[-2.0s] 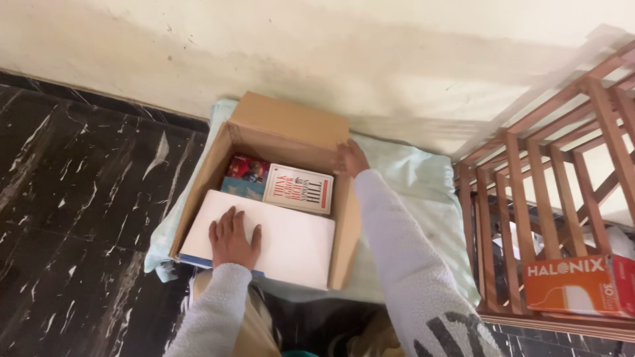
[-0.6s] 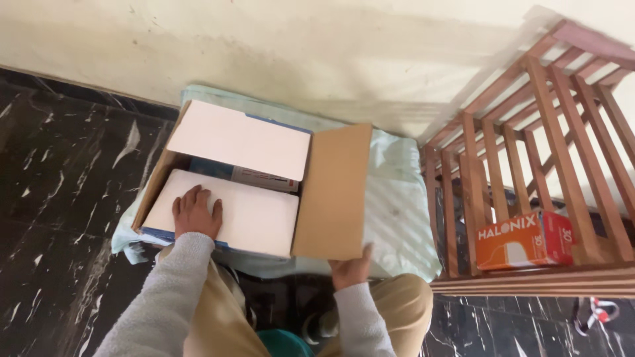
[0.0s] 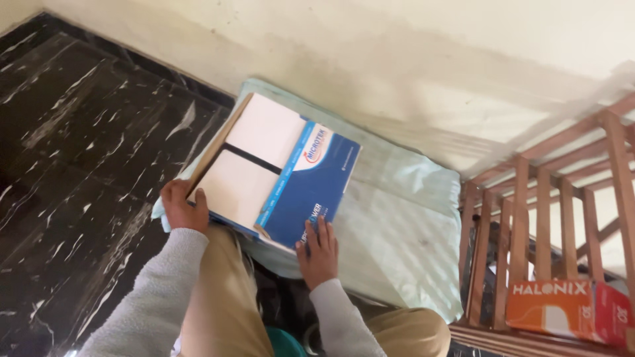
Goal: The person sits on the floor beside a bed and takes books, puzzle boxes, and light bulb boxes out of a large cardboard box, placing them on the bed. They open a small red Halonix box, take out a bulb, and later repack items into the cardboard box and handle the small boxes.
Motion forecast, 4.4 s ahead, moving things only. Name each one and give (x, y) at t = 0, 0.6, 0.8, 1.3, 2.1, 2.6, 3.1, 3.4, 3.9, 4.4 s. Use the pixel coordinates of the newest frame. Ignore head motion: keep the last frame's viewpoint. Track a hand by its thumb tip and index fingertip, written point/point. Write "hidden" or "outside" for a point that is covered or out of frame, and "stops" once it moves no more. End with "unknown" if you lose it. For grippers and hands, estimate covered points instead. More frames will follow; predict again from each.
large blue Microtek cardboard box: (273, 174) (259, 177) (264, 173) (261, 165) (241, 147) (299, 142) (463, 150) (503, 153) (526, 151) (546, 162)
left hand: (202, 188)/(191, 178) (107, 189)/(148, 186) (142, 180)/(164, 181) (216, 184)/(193, 162) (177, 152)/(170, 149) (212, 158)/(212, 147) (362, 126)/(361, 112) (399, 115)/(400, 103) (402, 107)/(408, 95) (450, 100)/(446, 81)
right hand: (299, 243)/(308, 222) (295, 240)/(306, 218) (294, 241)/(306, 219) (313, 249)/(319, 235) (319, 217)/(305, 224) (367, 213)/(338, 205) (453, 237)/(432, 217) (467, 258)/(452, 238) (474, 266)/(461, 248) (473, 266)/(455, 250)

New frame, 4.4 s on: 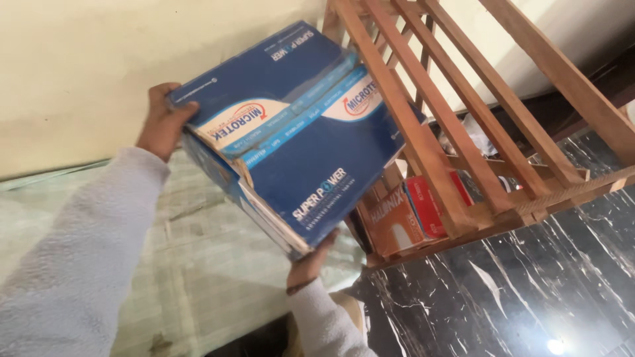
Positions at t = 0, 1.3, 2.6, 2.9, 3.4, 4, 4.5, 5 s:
large blue Microtek cardboard box: (293, 134) (390, 111) (339, 149) stops
red and orange Halonix box: (407, 211) (407, 211) (386, 239) (337, 243) (161, 296) (143, 316) (157, 312) (142, 318)
left hand: (194, 106)/(177, 86) (345, 91)/(324, 69) (94, 326)/(93, 311) (93, 319)/(93, 306) (123, 302)/(126, 291) (125, 307)/(131, 291) (134, 308)/(136, 289) (140, 307)/(131, 282)
right hand: (337, 235)/(322, 223) (365, 206)/(362, 194) (380, 254)/(409, 244) (329, 259)/(330, 256) (199, 301)/(192, 297) (185, 296)/(192, 276) (197, 278)/(200, 270) (170, 296)/(176, 278)

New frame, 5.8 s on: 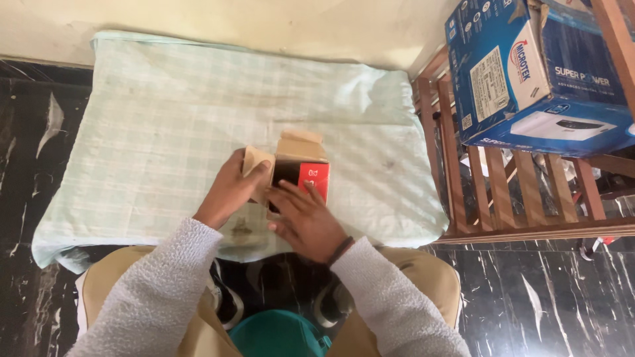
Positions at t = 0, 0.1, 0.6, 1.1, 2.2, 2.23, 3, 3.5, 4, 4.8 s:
red and orange Halonix box: (296, 180) (293, 180) (294, 181) (296, 187) (313, 198) (313, 198) (294, 179) (291, 182) (284, 182) (308, 198)
white light bulb: hidden hidden hidden (279, 199) hidden hidden (302, 179) (414, 201) (412, 213) (409, 211)
left hand: (268, 164)/(256, 153) (267, 170)/(242, 140) (270, 182)/(265, 158) (269, 187)/(260, 152) (294, 215)/(302, 176) (294, 216)/(303, 177) (278, 191)/(278, 154) (270, 188)/(268, 153) (258, 188)/(257, 152) (289, 220)/(296, 172)
right hand: (269, 228)/(267, 198) (278, 214)/(282, 193) (274, 217)/(296, 208) (335, 181)/(342, 181) (293, 201)/(290, 190) (292, 202)/(289, 190) (299, 200)/(309, 161) (410, 195)/(434, 185) (409, 212)/(427, 198) (293, 216)/(293, 202)

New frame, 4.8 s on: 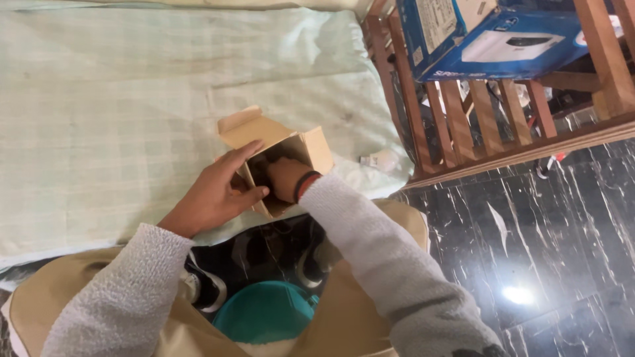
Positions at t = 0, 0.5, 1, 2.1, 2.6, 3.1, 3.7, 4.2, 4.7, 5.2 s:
red and orange Halonix box: (278, 167) (273, 166) (262, 156) (259, 153) (262, 152) (265, 155) (255, 153) (251, 149) (252, 150) (246, 136)
white light bulb: hidden hidden (351, 126) hidden hidden (357, 175) stops
left hand: (263, 193)/(260, 141) (261, 191)/(253, 141) (238, 171)/(226, 127) (234, 162)/(216, 121) (192, 113)/(196, 106) (237, 147)/(221, 127) (221, 141)/(217, 113) (207, 133)/(214, 123) (214, 132)/(203, 122) (217, 122)/(195, 118)
right hand: (267, 187)/(264, 173) (254, 195)/(253, 184) (349, 148)/(343, 117) (294, 134)/(293, 132) (300, 139)/(298, 137) (290, 137)/(290, 125) (294, 120)/(288, 92) (266, 157)/(264, 129) (273, 149)/(281, 124) (245, 178)/(242, 124)

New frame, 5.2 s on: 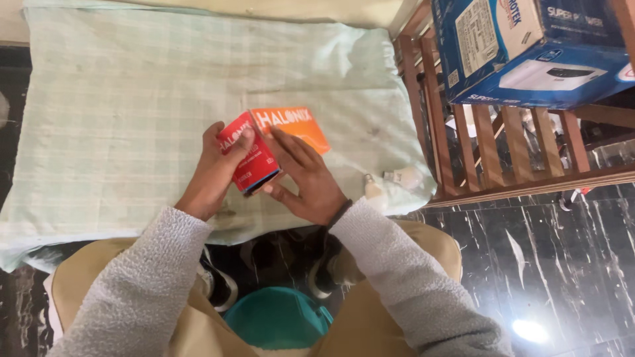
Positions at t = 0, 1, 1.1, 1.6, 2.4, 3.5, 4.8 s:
large blue Microtek cardboard box: (521, 48) (521, 48) (521, 48) (521, 48) (521, 48) (559, 10) (278, 59)
red and orange Halonix box: (270, 146) (265, 114) (283, 120) (492, 102) (544, 134) (542, 142) (542, 142)
left hand: (244, 130)/(223, 124) (213, 117)/(203, 87) (236, 120)/(230, 88) (482, 107)/(476, 78) (564, 111)/(551, 109) outside (255, 133)/(253, 135)
right hand: (266, 187)/(269, 135) (333, 119)/(323, 123) (355, 118)/(342, 119) (471, 146)/(444, 138) (482, 179)/(483, 167) (494, 115)/(472, 108) (343, 145)/(305, 143)

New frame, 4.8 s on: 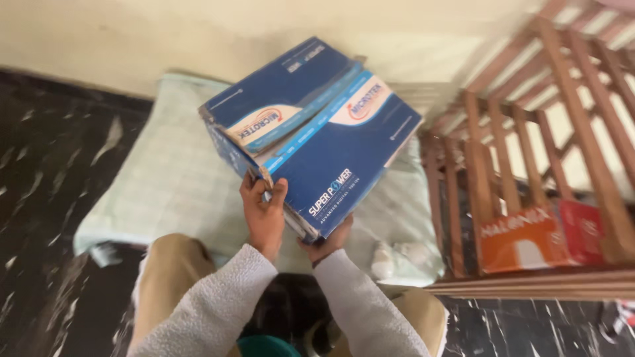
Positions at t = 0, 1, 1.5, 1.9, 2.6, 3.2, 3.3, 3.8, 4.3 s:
large blue Microtek cardboard box: (313, 134) (196, 161) (203, 169) (204, 165) (212, 167) (211, 163) (211, 161) (201, 167) (204, 189)
left hand: (282, 181)/(280, 183) (214, 228)/(219, 224) (293, 241)/(289, 236) (243, 219)/(240, 217) (154, 186)/(151, 180) (154, 180)/(127, 169) (154, 176)/(121, 161) (15, 153)/(80, 162) (21, 151)/(21, 156)
right hand: (351, 206)/(321, 199) (295, 187)/(291, 187) (373, 168)/(365, 165) (289, 214)/(289, 195) (270, 218)/(281, 186) (274, 220)/(278, 189) (273, 218)/(277, 186) (287, 186)/(271, 186) (221, 263)/(224, 236)

